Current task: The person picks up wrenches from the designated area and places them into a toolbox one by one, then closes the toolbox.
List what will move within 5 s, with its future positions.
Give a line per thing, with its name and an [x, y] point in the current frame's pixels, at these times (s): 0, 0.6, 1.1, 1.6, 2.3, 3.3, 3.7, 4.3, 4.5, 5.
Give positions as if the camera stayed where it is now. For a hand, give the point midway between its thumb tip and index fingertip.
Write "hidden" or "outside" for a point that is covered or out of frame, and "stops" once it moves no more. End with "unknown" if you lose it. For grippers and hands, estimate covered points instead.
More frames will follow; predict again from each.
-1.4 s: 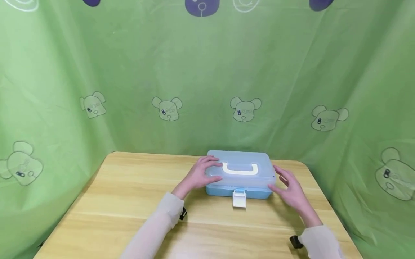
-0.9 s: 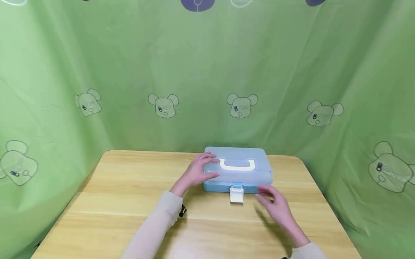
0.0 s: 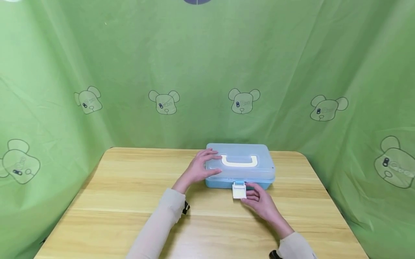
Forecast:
white toolbox latch: [239, 191] [239, 191] [240, 187] [241, 184] [241, 180] [240, 180] [240, 181] stops
right hand: [253, 190] [252, 191] [252, 186] [253, 182] stops

